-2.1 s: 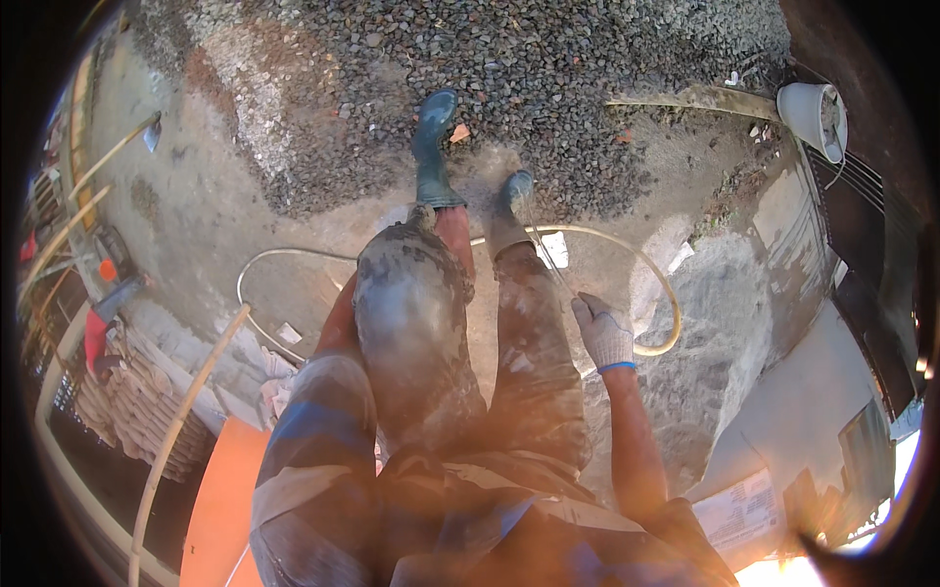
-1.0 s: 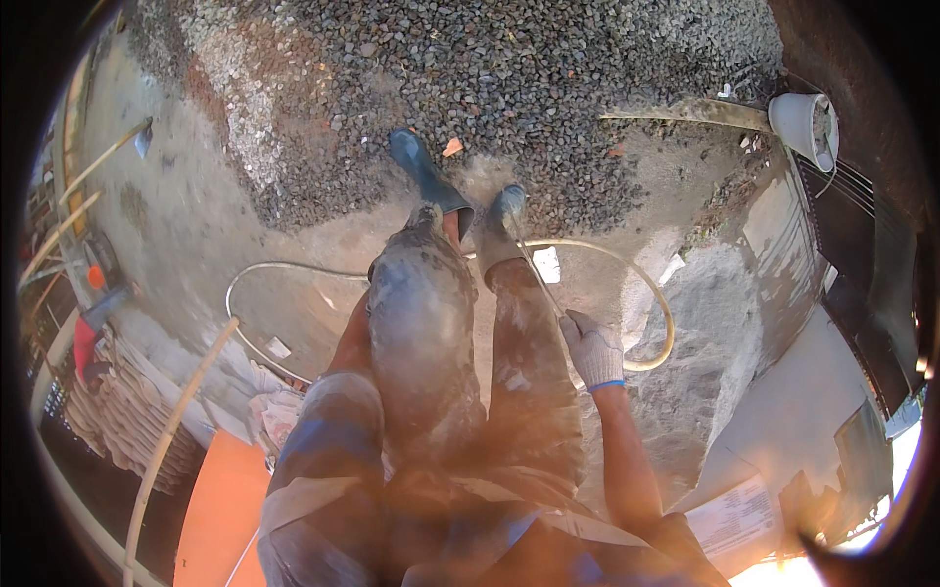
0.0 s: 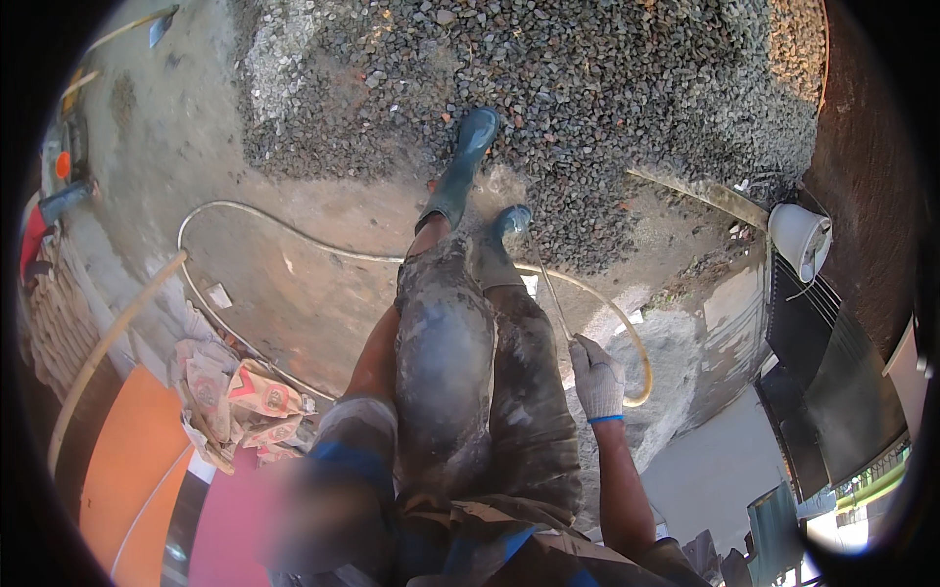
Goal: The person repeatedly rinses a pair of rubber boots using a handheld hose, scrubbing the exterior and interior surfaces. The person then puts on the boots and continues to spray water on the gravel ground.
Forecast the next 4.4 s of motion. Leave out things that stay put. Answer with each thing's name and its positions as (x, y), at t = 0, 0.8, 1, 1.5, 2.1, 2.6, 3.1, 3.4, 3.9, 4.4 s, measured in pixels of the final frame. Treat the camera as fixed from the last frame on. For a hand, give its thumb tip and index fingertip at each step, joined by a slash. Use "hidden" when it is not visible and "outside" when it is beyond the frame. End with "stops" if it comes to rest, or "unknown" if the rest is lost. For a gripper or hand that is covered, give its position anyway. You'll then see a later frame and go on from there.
pale yellow water hose: (642, 352) (637, 341) (635, 341) (635, 345) (633, 337) (639, 291) (643, 294) (643, 287) (655, 282) (668, 364)
left hand: (444, 258)/(439, 255) (456, 253)/(450, 250) (457, 249)/(450, 246) (447, 237)/(438, 235) (455, 224)/(446, 222) (455, 232)/(447, 230) (450, 238)/(442, 237) (448, 243)/(441, 241) (406, 231)/(402, 244) (341, 232)/(346, 244)
right hand: (575, 345)/(578, 339) (552, 338)/(556, 327) (546, 335)/(550, 325) (536, 333)/(541, 324) (534, 275)/(547, 250) (483, 224)/(482, 229) (483, 236)/(486, 244) (483, 241)/(486, 247) (498, 237)/(509, 238) (594, 277)/(589, 267)

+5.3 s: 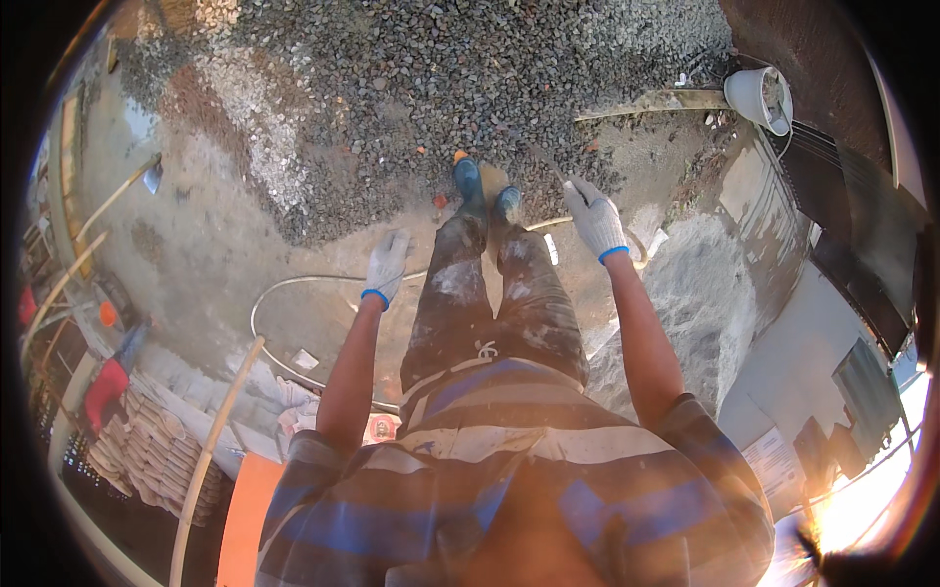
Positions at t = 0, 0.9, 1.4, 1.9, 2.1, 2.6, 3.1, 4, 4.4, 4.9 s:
pale yellow water hose: (640, 247) (564, 206) (652, 244) (649, 234) (660, 231) (656, 226) (652, 221) (655, 226) (653, 217) (646, 215)
left hand: (406, 230)/(412, 233) (355, 228)/(370, 233) (379, 252)/(386, 256) (375, 260)/(381, 264) (369, 276)/(376, 281) (373, 277)/(382, 279) (375, 281)/(384, 284) (377, 283)/(388, 287) stops
right hand: (568, 189)/(571, 181) (579, 156)/(581, 155) (567, 183)/(576, 192) (553, 202)/(573, 210) (551, 208)/(571, 214) (547, 219)/(566, 222) (538, 204)/(560, 213) (544, 212)/(566, 217) (541, 214)/(559, 216) (550, 201)/(567, 204)

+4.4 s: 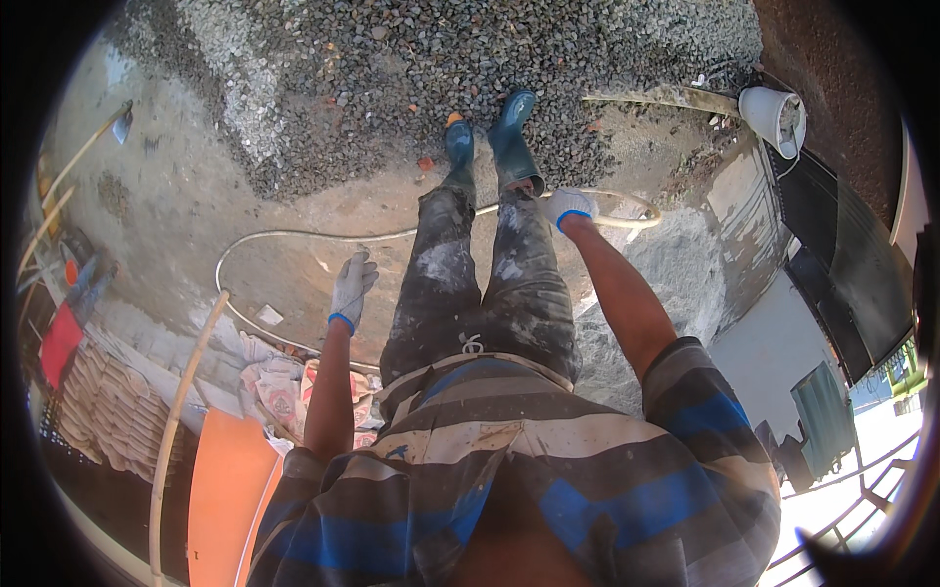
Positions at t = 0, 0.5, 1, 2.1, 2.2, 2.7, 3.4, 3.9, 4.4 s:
pale yellow water hose: (654, 220) (647, 216) (654, 204) (654, 240) (655, 242) (653, 243) (645, 255) (650, 265) (649, 254)
left hand: (358, 255)/(367, 255) (362, 251)/(373, 253) (362, 251)/(373, 254) (266, 213)/(274, 213) (271, 192)/(281, 192) (285, 209)/(291, 210) (288, 185)/(290, 185) (289, 190)/(291, 192) (301, 177)/(303, 180)
right hand: (539, 198)/(556, 201) (550, 185)/(565, 189) (548, 191)/(561, 191) (550, 185)/(558, 196) (552, 182)/(558, 192) (552, 189)/(557, 195) (548, 202)/(552, 205) (558, 203)/(560, 210) (558, 183)/(560, 192)

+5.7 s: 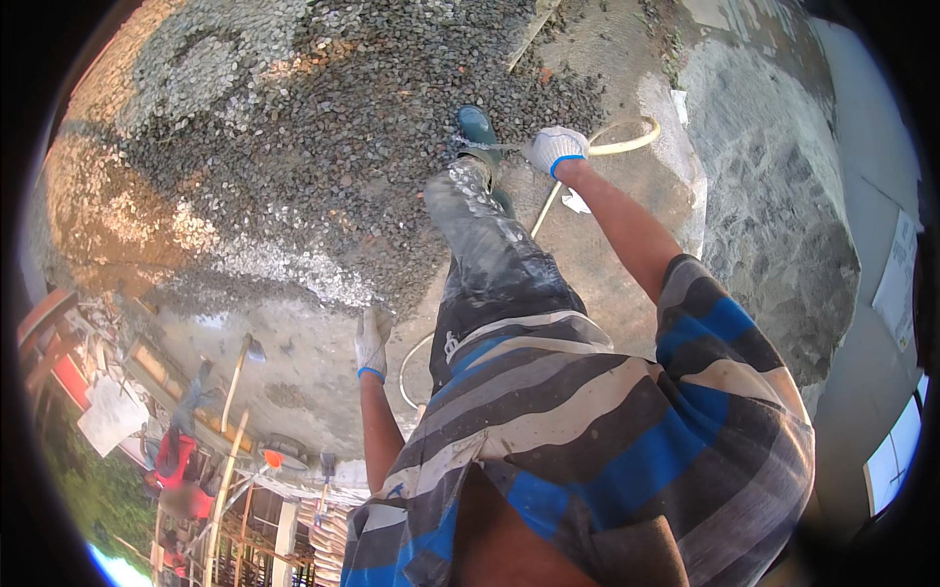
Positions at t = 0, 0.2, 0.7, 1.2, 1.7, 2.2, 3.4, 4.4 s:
pale yellow water hose: (652, 134) (659, 138) (660, 145) (666, 146) (677, 154) (648, 111) (463, 320) (503, 271)
left hand: (367, 308)/(378, 308) (368, 310)/(379, 309) (367, 307)/(375, 305) (385, 309)/(394, 308) (407, 312)/(418, 310) (415, 297)/(428, 295) (469, 316)/(485, 312) (468, 339)/(477, 337)
right hand: (524, 145)/(541, 146) (529, 134)/(547, 137) (540, 176)/(555, 176) (544, 164)/(562, 166) (565, 143)/(584, 145) (529, 116)/(553, 117) (473, 98)/(501, 91) (502, 100)/(525, 93)

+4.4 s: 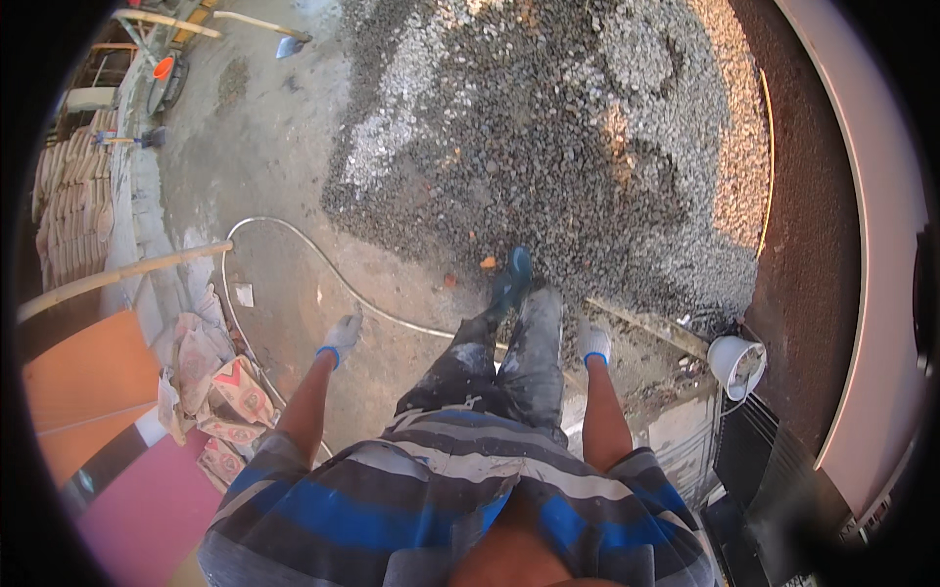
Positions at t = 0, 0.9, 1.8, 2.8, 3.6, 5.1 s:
pale yellow water hose: (411, 326) (423, 331) (422, 333) (591, 201) stops
left hand: (359, 317)/(357, 322) (395, 323)/(398, 330) (354, 342)/(361, 347) (400, 312)/(405, 318) (362, 322)/(368, 327) (396, 238)/(398, 243)
right hand: (581, 319)/(583, 331) (590, 309)/(589, 323) (578, 292)/(586, 302) (538, 227)/(551, 221) (544, 263)/(544, 264) (536, 241)/(543, 244)

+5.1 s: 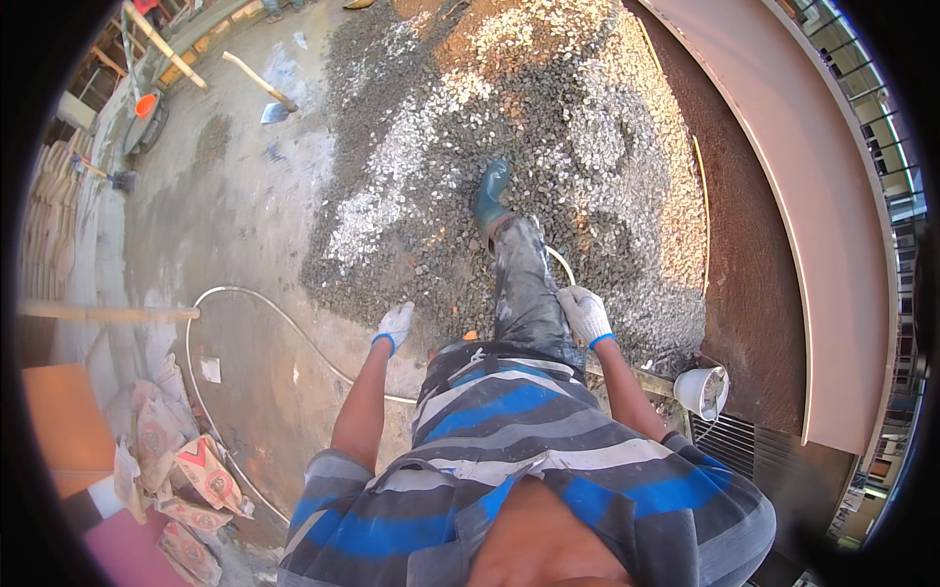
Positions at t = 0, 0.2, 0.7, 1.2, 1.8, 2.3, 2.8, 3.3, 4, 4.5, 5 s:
left hand: (415, 303)/(413, 310) (434, 288)/(430, 297) (370, 238)/(369, 257) (371, 227)/(370, 247) (356, 151)/(357, 167) (369, 188)/(371, 202) (373, 194)/(376, 209) (383, 220)/(385, 228) (377, 201)/(383, 218) (380, 155)/(386, 172) (385, 163)/(390, 180)
right hand: (565, 293)/(566, 298) (577, 279)/(583, 289) (564, 219)/(572, 237) (562, 160)/(573, 178) (572, 45)/(581, 55) (576, 64)/(581, 74) (581, 68)/(586, 77) (588, 68)/(594, 79) (587, 69)/(594, 80) (632, 105)/(625, 123) (604, 188)/(608, 201)

